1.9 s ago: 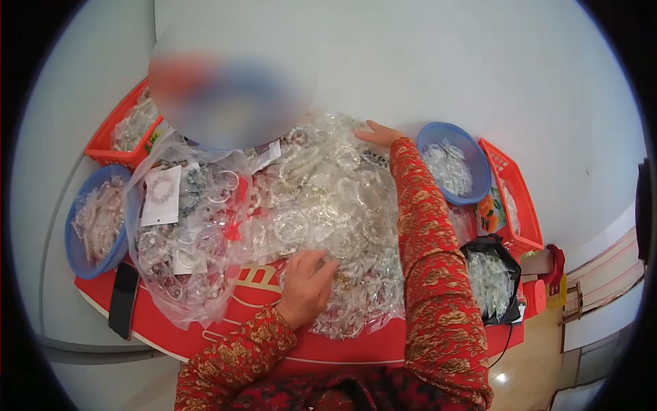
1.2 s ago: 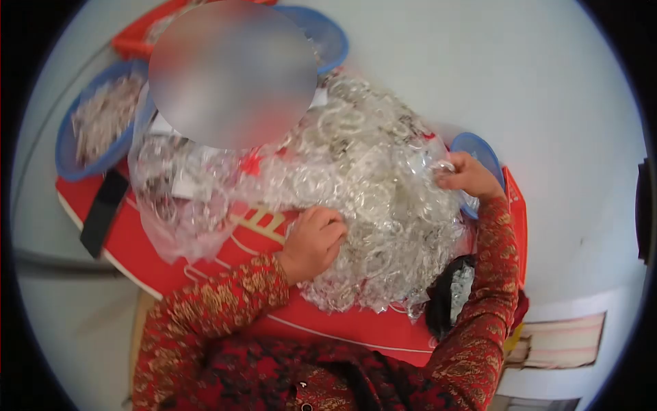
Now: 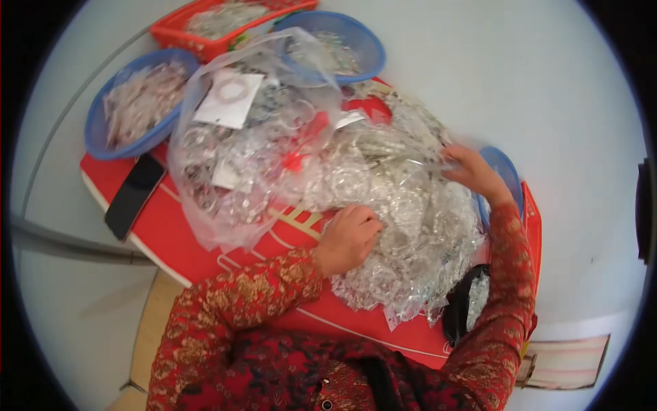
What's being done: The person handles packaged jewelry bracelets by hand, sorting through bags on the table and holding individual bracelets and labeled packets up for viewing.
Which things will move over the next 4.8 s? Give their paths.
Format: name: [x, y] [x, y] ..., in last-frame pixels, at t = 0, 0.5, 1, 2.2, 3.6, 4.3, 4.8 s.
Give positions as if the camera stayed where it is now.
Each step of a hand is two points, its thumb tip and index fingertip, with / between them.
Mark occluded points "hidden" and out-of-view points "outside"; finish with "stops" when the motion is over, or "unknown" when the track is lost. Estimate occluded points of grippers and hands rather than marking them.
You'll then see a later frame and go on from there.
packaged dark brown bead bracelet: [431, 164] [440, 213] [416, 231] [394, 263] [395, 279] [380, 272] [284, 161]
left hand: [372, 235]/[377, 229] [373, 237]/[376, 233] [371, 239]/[372, 233] [384, 264]/[383, 260] [390, 280]/[383, 278] [371, 272]/[362, 271] [285, 180]/[278, 159]
right hand: [447, 175]/[444, 161] [451, 238]/[459, 230] [432, 239]/[438, 222] [411, 276]/[408, 277] [418, 278]/[411, 275] [430, 271]/[424, 268] [428, 275]/[421, 271]

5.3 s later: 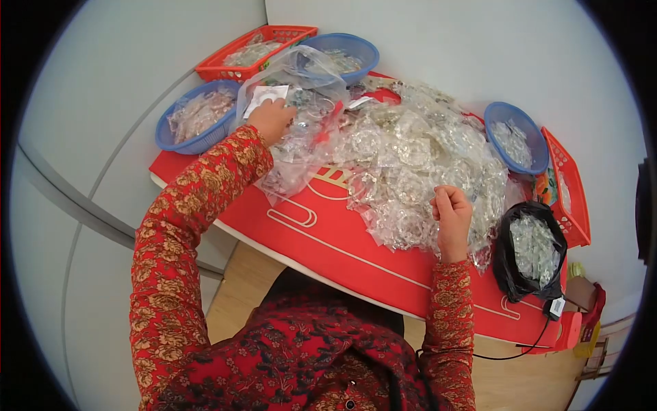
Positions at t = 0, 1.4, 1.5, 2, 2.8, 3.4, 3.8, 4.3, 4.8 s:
packaged blue and clear bead bracelet: hidden hidden hidden hidden hidden hidden [468, 176] [416, 187] [409, 191]
large translucent plastic bag of bracelets: [291, 123] [270, 97] [270, 100] [286, 119] [284, 114] stops
left hand: [284, 131]/[293, 113] [276, 76]/[275, 83] [280, 88]/[275, 94] [288, 129]/[296, 116] [260, 111]/[275, 109] [412, 216]/[412, 212] [410, 184]/[412, 188] [405, 182]/[404, 184] [402, 176]/[403, 180]
right hand: [441, 190]/[436, 191] [434, 191]/[430, 193] [433, 191]/[429, 193] [434, 191]/[429, 193] [436, 192]/[433, 193] [466, 189]/[470, 185] [486, 187]/[480, 189] [439, 194]/[434, 192] [427, 197]/[426, 198]

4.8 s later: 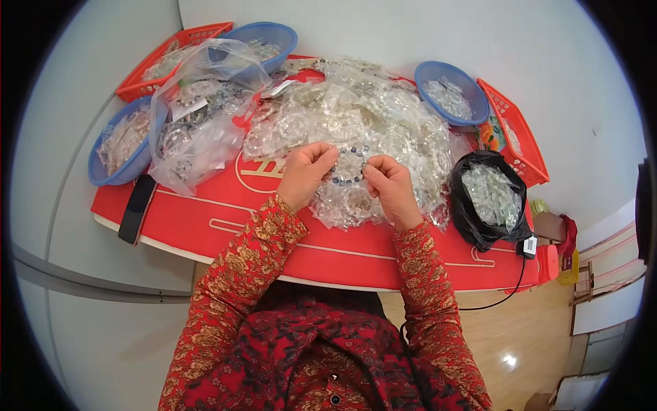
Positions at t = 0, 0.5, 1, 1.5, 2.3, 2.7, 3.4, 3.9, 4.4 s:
packaged blue and clear bead bracelet: [349, 165] [354, 167] [355, 170] [354, 180] [343, 177] [364, 165] [196, 123] stops
left hand: [335, 152]/[338, 156] [344, 165]/[341, 166] [347, 167]/[345, 167] [348, 171]/[347, 168] [334, 154]/[336, 158] [333, 150]/[339, 153] [313, 142]/[319, 147] [307, 141]/[312, 144] [314, 143]/[318, 147]
right hand: [367, 168]/[366, 168] [372, 163]/[369, 164] [376, 162]/[373, 167] [377, 161]/[374, 164] [379, 160]/[374, 162] [374, 163]/[372, 165] [261, 80]/[265, 82] [389, 178]/[389, 172] [366, 205]/[367, 196]

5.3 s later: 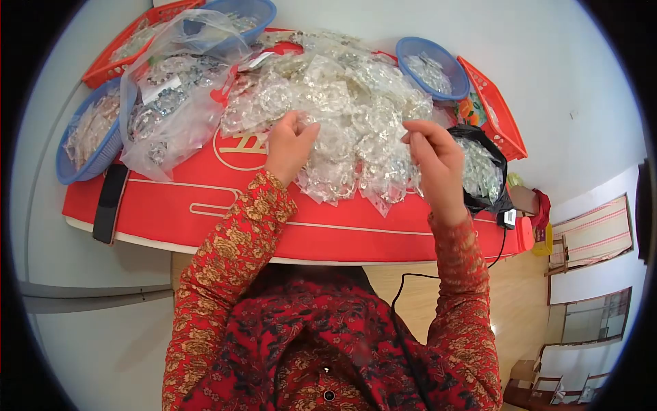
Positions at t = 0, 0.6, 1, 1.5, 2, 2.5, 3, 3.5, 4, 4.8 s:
left hand: [317, 127]/[309, 122] [317, 128]/[309, 127] [319, 132]/[305, 122] [351, 155]/[339, 132] [362, 172]/[354, 145] [368, 165]/[355, 131] [360, 165]/[352, 136] [361, 165]/[357, 139] [351, 165]/[341, 138] [329, 108]/[336, 83]

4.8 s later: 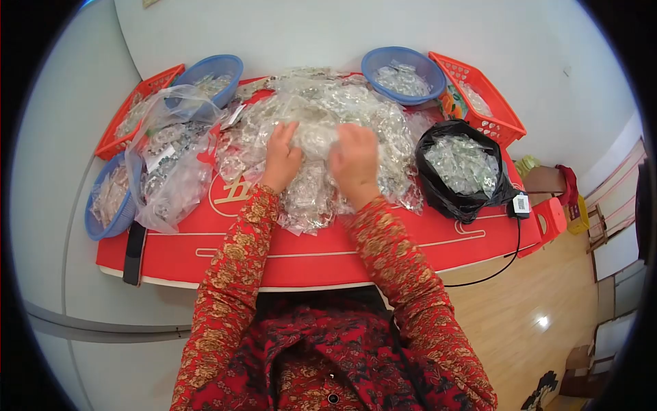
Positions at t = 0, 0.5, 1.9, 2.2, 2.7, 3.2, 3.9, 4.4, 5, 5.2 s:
clear bracelet packet with round sticker: hidden hidden [313, 163] [310, 167] [311, 179] [308, 180] [446, 106] hidden hidden hidden
clear bracelet packet: hidden hidden hidden hidden hidden hidden hidden [334, 215] [309, 168] [307, 170]
left hand: [292, 147]/[292, 123] [279, 168]/[284, 150] [296, 172]/[296, 168] [294, 170]/[296, 167] [294, 172]/[296, 170] [291, 170]/[293, 171] [277, 161]/[282, 163] [279, 163]/[284, 165] [299, 175]/[298, 180] [297, 173]/[294, 178]
right hand: [335, 147]/[339, 128] [392, 145]/[394, 144] [335, 155]/[332, 159] [329, 159]/[325, 164] [325, 169]/[325, 172] [319, 167]/[319, 171] [419, 97]/[416, 94] [331, 224]/[329, 206] [331, 162]/[324, 159] [324, 176]/[319, 173]

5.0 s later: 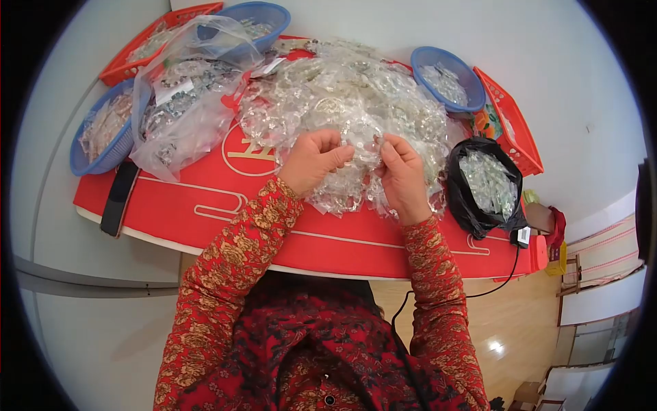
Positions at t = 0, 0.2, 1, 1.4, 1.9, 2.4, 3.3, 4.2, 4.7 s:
clear bracelet packet: [361, 144] [358, 145] [375, 162] [359, 163] [489, 104] hidden hidden hidden hidden
clear bracelet packet: hidden hidden hidden hidden hidden hidden [332, 162] [359, 114] [346, 127]
left hand: [351, 149]/[345, 153] [347, 145]/[340, 150] [360, 162]/[355, 164] [348, 148]/[348, 154] [338, 136]/[343, 140] [330, 133]/[333, 135] [316, 124]/[320, 125] [331, 125]/[327, 121] [328, 124]/[323, 125]
right hand: [386, 145]/[378, 139] [376, 157]/[368, 152] [395, 150]/[387, 151] [374, 158]/[367, 162] [500, 112]/[500, 116] [396, 131]/[393, 128] [350, 182]/[331, 170] [383, 115]/[384, 110] [370, 115]/[371, 108]

